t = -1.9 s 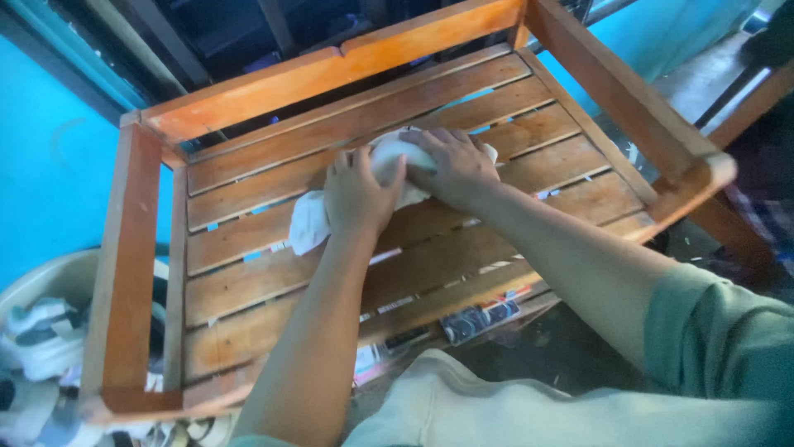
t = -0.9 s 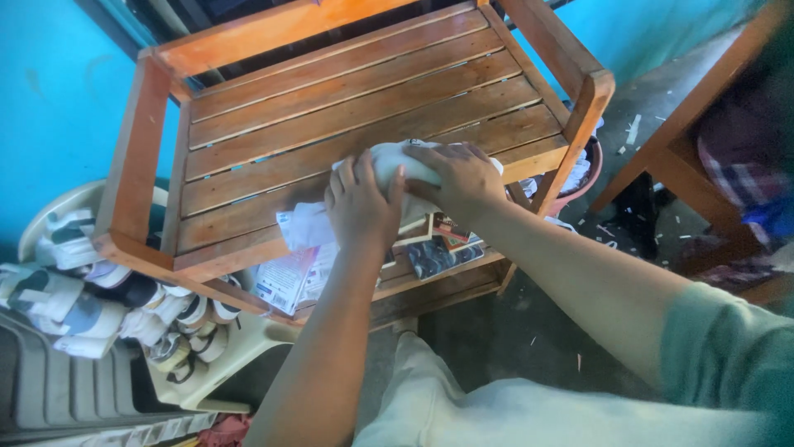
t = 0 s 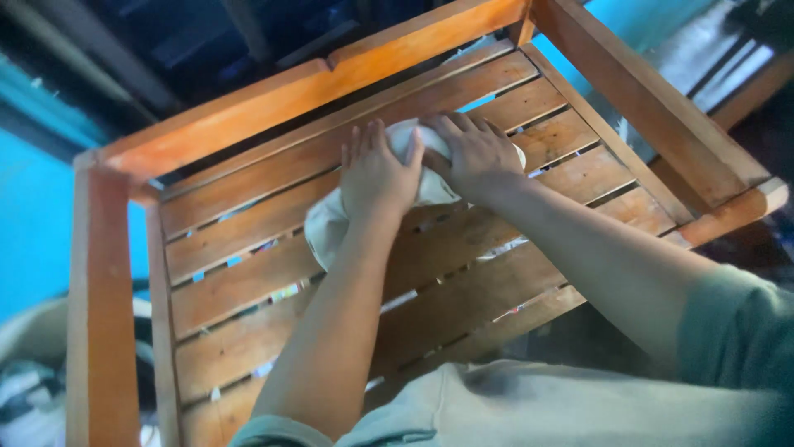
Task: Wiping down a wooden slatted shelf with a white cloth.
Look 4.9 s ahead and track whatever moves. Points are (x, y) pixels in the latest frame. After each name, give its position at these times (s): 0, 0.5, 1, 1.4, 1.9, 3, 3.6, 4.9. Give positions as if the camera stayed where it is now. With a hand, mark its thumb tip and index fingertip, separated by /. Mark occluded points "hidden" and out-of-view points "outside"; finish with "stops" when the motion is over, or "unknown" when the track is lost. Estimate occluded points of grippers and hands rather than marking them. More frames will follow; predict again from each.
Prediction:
white cloth: (407, 161) (406, 149) (419, 177) (478, 249) (535, 308) (446, 164) (452, 159) (471, 223)
left hand: (418, 132)/(377, 124) (410, 117)/(380, 112) (424, 155)/(394, 144) (486, 240)/(439, 204) (570, 305)/(489, 258) (469, 135)/(404, 91) (474, 148)/(428, 109) (484, 212)/(432, 165)
right hand: (414, 151)/(428, 123) (408, 134)/(430, 112) (429, 174)/(439, 134) (499, 265)/(506, 213) (559, 320)/(570, 269) (461, 157)/(470, 120) (467, 168)/(468, 125) (486, 237)/(487, 191)

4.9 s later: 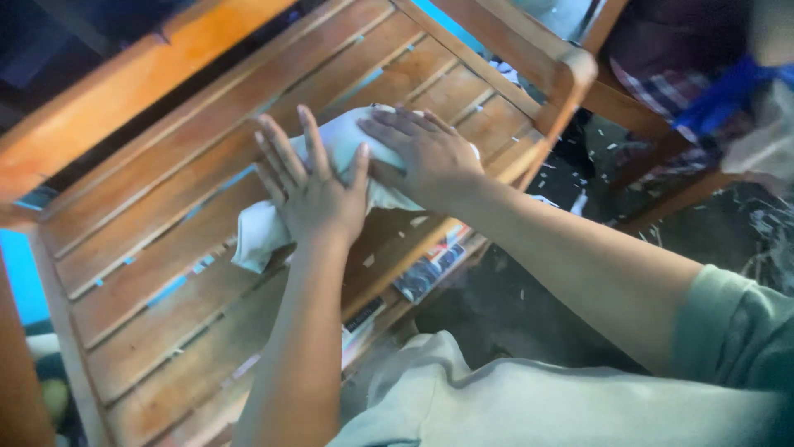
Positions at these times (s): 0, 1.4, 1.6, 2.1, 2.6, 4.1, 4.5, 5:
white cloth: (354, 159) (369, 216) (389, 241) (362, 256) (240, 302) (401, 64) (403, 64) (389, 158)
left hand: (363, 145)/(301, 108) (378, 207)/(326, 188) (397, 235)/(341, 214) (370, 254)/(318, 228) (239, 306)/(193, 285) (412, 54)/(374, 40) (415, 52)/(375, 40) (390, 146)/(359, 129)
right hand: (369, 168)/(363, 123) (391, 232)/(388, 176) (412, 260)/(405, 200) (382, 272)/(374, 216) (260, 317)/(254, 259) (412, 67)/(419, 26) (420, 69)/(428, 25) (411, 161)/(423, 115)

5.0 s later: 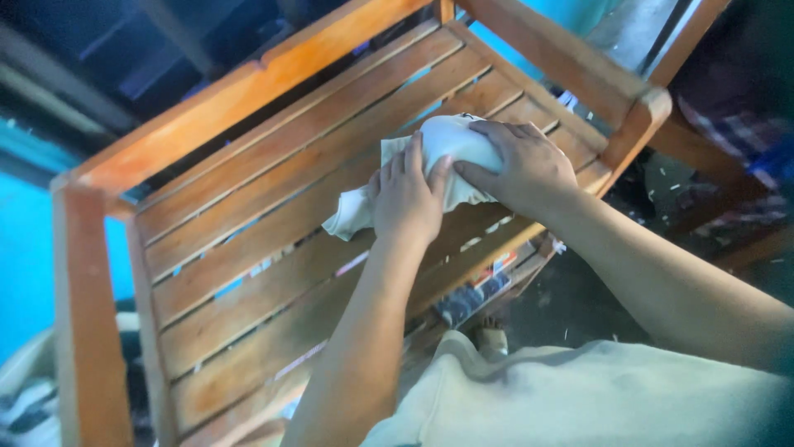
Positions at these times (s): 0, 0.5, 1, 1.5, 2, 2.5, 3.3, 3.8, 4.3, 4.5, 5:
white cloth: (443, 164) (388, 288) (376, 271) (394, 132) (407, 72) (407, 69) (366, 171) (318, 257) (319, 266) (349, 215) (398, 99)
left hand: (448, 152)/(418, 135) (389, 286)/(358, 254) (384, 264)/(346, 240) (395, 120)/(366, 113) (407, 55)/(383, 56) (411, 55)/(385, 52) (366, 169)/(341, 151) (316, 258)/(291, 235) (319, 267)/(295, 242) (349, 211)/(323, 188) (401, 84)/(373, 79)
right hand: (464, 168)/(480, 128) (410, 296)/(421, 246) (393, 282)/(402, 235) (408, 129)/(419, 94) (419, 61)/(428, 38) (418, 59)/(430, 33) (382, 174)/(395, 135) (334, 266)/(347, 221) (332, 276)/(348, 224) (361, 221)/(378, 175) (408, 86)/(422, 60)

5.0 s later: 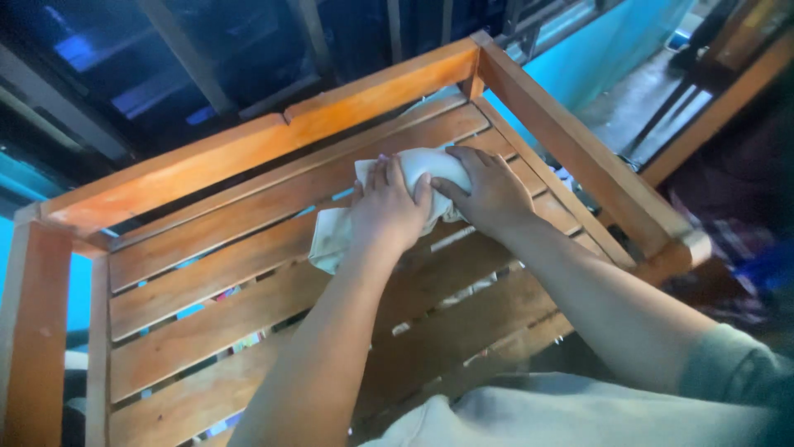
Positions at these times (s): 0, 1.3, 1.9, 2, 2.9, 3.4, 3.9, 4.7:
white cloth: (419, 186) (293, 292) (316, 422) (330, 421) (330, 198) (324, 214) (317, 311) (275, 411)
left hand: (426, 174)/(393, 158) (293, 303)/(260, 280) outside/(286, 381) (341, 446)/(311, 380) (331, 192)/(308, 168) (324, 213)/(299, 180) (324, 326)/(291, 279) (282, 413)/(242, 361)
right hand: (433, 179)/(449, 148) (313, 296)/(330, 245) (348, 441)/(366, 363) (360, 438)/(375, 361) (334, 188)/(359, 159) (335, 209)/(360, 184) (330, 316)/(348, 262) (287, 429)/(289, 359)

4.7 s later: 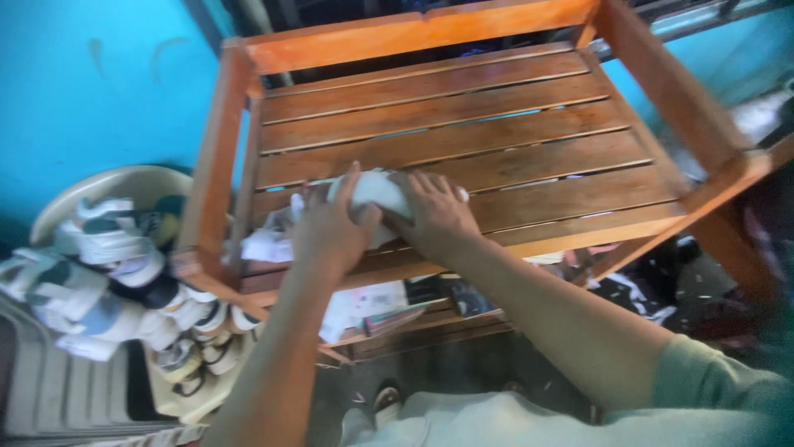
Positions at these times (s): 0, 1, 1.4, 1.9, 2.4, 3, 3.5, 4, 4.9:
white cloth: (370, 209) (588, 176) (570, 184) (441, 201) (334, 208) (423, 226) (558, 191) (501, 202) (355, 140)
left hand: (375, 210)/(355, 169) (597, 142)/(566, 141) (584, 159)/(573, 136) (433, 195)/(432, 164) (321, 212)/(313, 179) (408, 187)/(388, 177) (585, 159)/(545, 140) (507, 201)/(495, 163) (360, 131)/(319, 115)
right hand: (380, 215)/(391, 175) (613, 182)/(616, 149) (589, 180)/(595, 160) (463, 199)/(479, 166) (347, 205)/(359, 171) (448, 230)/(449, 192) (585, 202)/(593, 166) (523, 216)/(541, 176) (366, 133)/(374, 108)

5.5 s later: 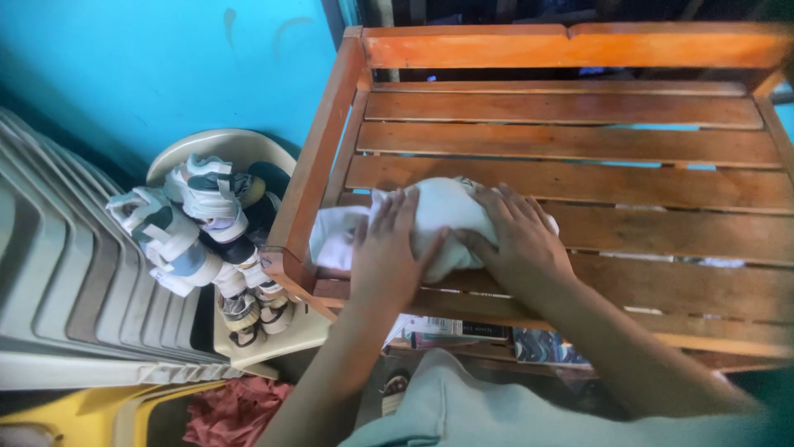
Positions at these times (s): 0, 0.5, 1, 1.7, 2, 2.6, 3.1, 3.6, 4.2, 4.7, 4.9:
white cloth: (437, 226) (435, 163) (508, 207) (705, 280) (654, 294) (429, 231) (453, 233) (644, 264) (636, 273) (440, 233) (416, 220)
left hand: (449, 231)/(414, 189) (442, 157)/(409, 133) (525, 200)/(492, 161) (743, 285)/(688, 234) (681, 315)/(636, 256) (443, 238)/(406, 196) (465, 244)/(436, 194) (664, 276)/(626, 218) (654, 295)/(623, 234) (448, 248)/(420, 201) (422, 225)/(392, 188)
right hand: (458, 233)/(473, 197) (447, 155)/(466, 125) (524, 218)/(550, 190) (733, 293)/(762, 260) (682, 310)/(708, 270) (448, 234)/(467, 194) (478, 254)/(498, 214) (680, 286)/(704, 253) (664, 294)/(697, 255) (462, 248)/(484, 203) (429, 232)/(450, 192)

